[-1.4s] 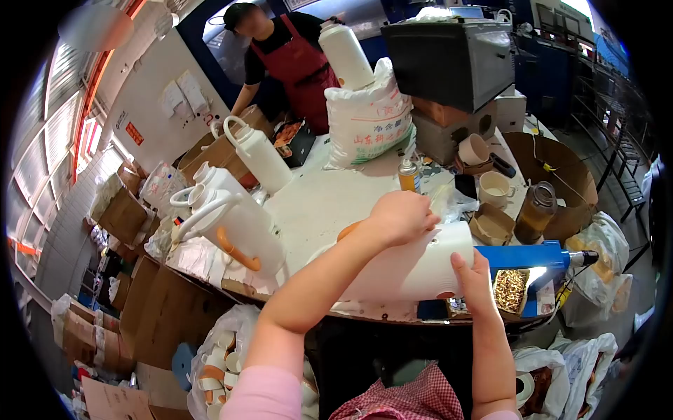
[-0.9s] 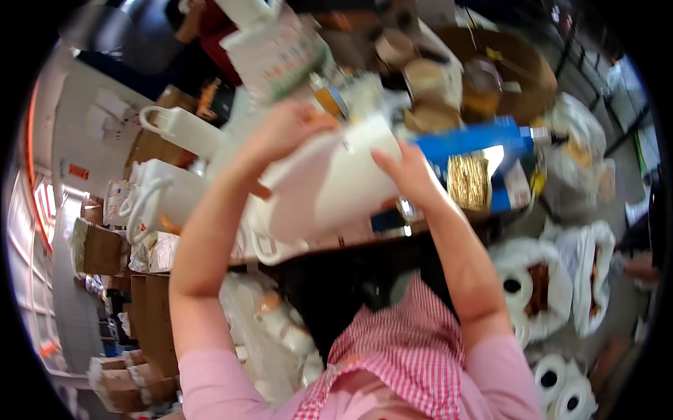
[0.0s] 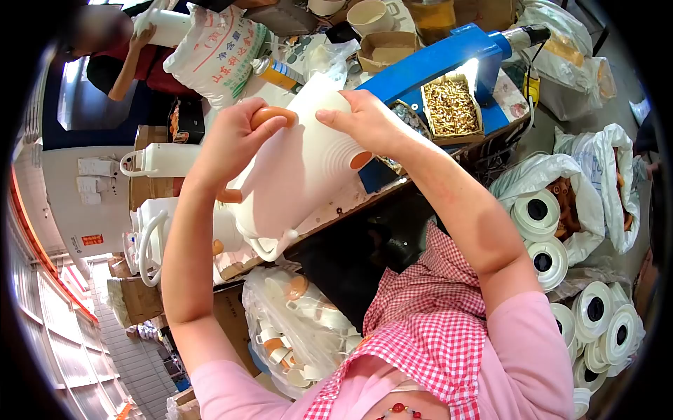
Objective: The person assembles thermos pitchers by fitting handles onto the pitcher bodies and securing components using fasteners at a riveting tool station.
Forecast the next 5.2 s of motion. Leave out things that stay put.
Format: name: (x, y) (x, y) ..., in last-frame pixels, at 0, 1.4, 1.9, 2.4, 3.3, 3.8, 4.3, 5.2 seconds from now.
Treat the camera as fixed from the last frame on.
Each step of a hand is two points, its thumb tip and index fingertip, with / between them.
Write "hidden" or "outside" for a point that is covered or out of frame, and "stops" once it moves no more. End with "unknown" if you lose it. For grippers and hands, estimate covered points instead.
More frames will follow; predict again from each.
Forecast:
white thermos pitcher with orange handle: (298, 163) (313, 164) (369, 222) (425, 284) (375, 283) (396, 281) (195, 272) hidden
white round base cap with black center: (536, 212) (536, 212) (539, 200) (544, 174) (438, 207) (489, 194) (266, 248) hidden
white thermos pitcher body: hidden hidden (221, 160) (221, 160) (221, 160) (221, 160) (221, 160) (207, 128)
left hand: (282, 118)/(273, 120) (260, 163)/(260, 149) unknown
right hand: (319, 113)/(319, 112) (457, 150)/(463, 136) unknown

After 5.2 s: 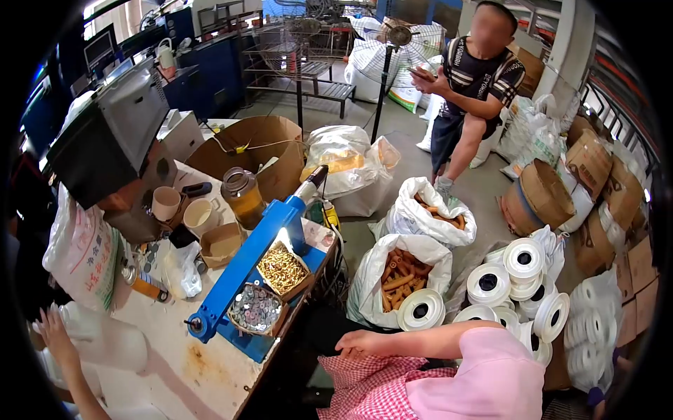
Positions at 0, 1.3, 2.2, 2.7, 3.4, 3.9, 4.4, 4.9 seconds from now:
white thermos pitcher body: (100, 338) (347, 403) (329, 405) (330, 391) (327, 406) (321, 409) (323, 406) (327, 402)
left hand: (61, 329)/(55, 310) outside outside outside outside stops
right hand: (338, 341)/(337, 349) (371, 359)/(370, 361) (280, 273)/(283, 270) (275, 272)/(274, 269) (196, 316)/(189, 312) (182, 318)/(181, 316) (195, 323)/(190, 317) (255, 322)/(255, 322)

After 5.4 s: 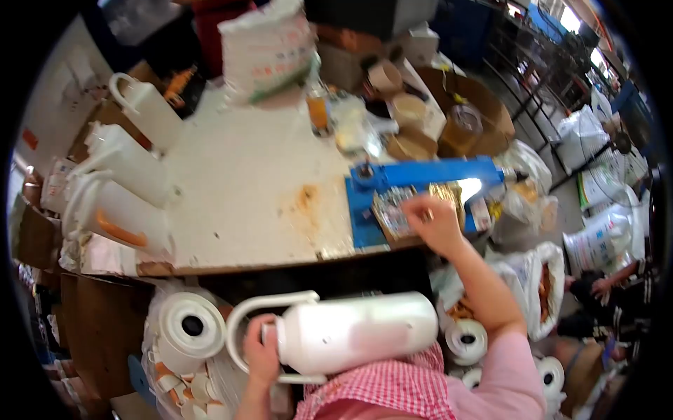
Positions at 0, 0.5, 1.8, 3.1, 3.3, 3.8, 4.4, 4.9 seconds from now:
white thermos pitcher body: (355, 332) (351, 331) (242, 226) (399, 172) (400, 176) (423, 182) (396, 174) (397, 173)
small silver washer: (405, 208) (366, 153) hidden hidden hidden hidden hidden hidden
left hand: (274, 330)/(274, 320) (274, 328)/(274, 318) (130, 246)/(126, 230) (309, 156)/(320, 164) (310, 159)/(320, 167) (369, 154)/(357, 139) (356, 151)/(348, 134) (357, 154)/(348, 139)
right hand: (406, 211)/(405, 207) (375, 159)/(374, 157) (323, 209)/(317, 194) (469, 157)/(466, 153) (466, 160)/(462, 158) (471, 181)/(479, 180) (473, 305)/(472, 305) (461, 307)/(467, 302)

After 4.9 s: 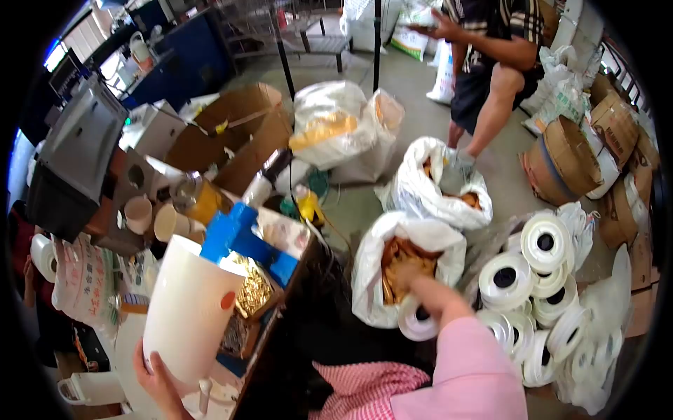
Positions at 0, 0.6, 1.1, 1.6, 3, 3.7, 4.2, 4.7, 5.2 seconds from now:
white thermos pitcher body: (189, 313) (189, 309) (171, 360) (178, 366) (170, 368) (175, 336) (173, 333) (186, 370) (200, 400)
orange plastic handle: hidden (349, 305) (146, 362) (155, 356) (138, 354) (135, 319) (101, 311) (126, 364) (153, 404)
left hand: (150, 352)/(141, 341) (151, 346)/(140, 337) (158, 357)/(141, 347) (158, 359)/(148, 351) (160, 361)/(146, 356) (136, 340)/(130, 334) (107, 338)/(112, 340) unknown
right hand: (394, 282)/(396, 269) (351, 315)/(348, 311) (129, 363)/(139, 354) (133, 348)/(143, 344) (142, 368)/(142, 346) (183, 267)/(192, 262) (241, 256)/(244, 258) unknown

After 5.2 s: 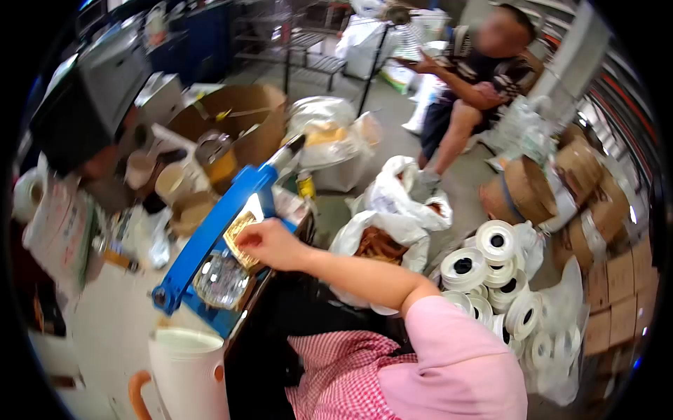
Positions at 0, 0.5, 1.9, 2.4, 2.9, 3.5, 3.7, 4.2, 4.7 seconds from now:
white thermos pitcher body: (189, 353) (198, 389) (199, 378) (196, 388) (191, 387) (140, 334) (148, 320) (150, 322) (163, 328)
orange plastic handle: (133, 355) (156, 403) (147, 392) (152, 397) (152, 398) (97, 326) (103, 307) (108, 301) (113, 309)
small silver washer: hidden hidden (217, 282) (153, 282) (143, 292) hidden hidden hidden hidden

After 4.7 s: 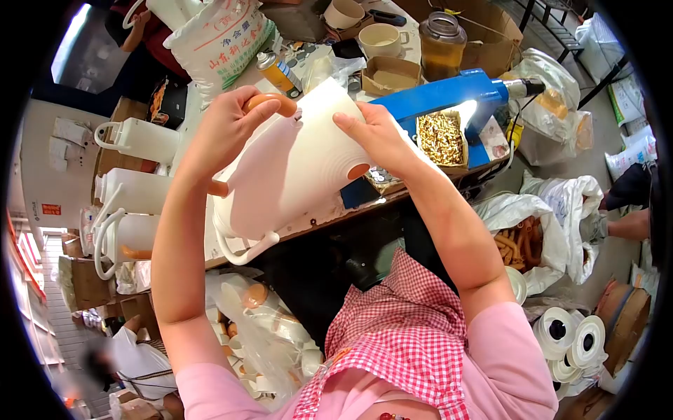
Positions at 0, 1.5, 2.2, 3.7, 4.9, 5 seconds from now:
white thermos pitcher body: (292, 166) (301, 163) (300, 166) hidden (414, 285) (414, 285)
orange plastic handle: (244, 121) (250, 122) (257, 123) hidden (373, 294) (373, 295)
white round base cap with black center: (514, 285) (514, 285) (514, 285) hidden (549, 270) (548, 272)
left hand: (276, 102)/(272, 109) (285, 107)/(275, 117) (284, 115)/(272, 116) unknown

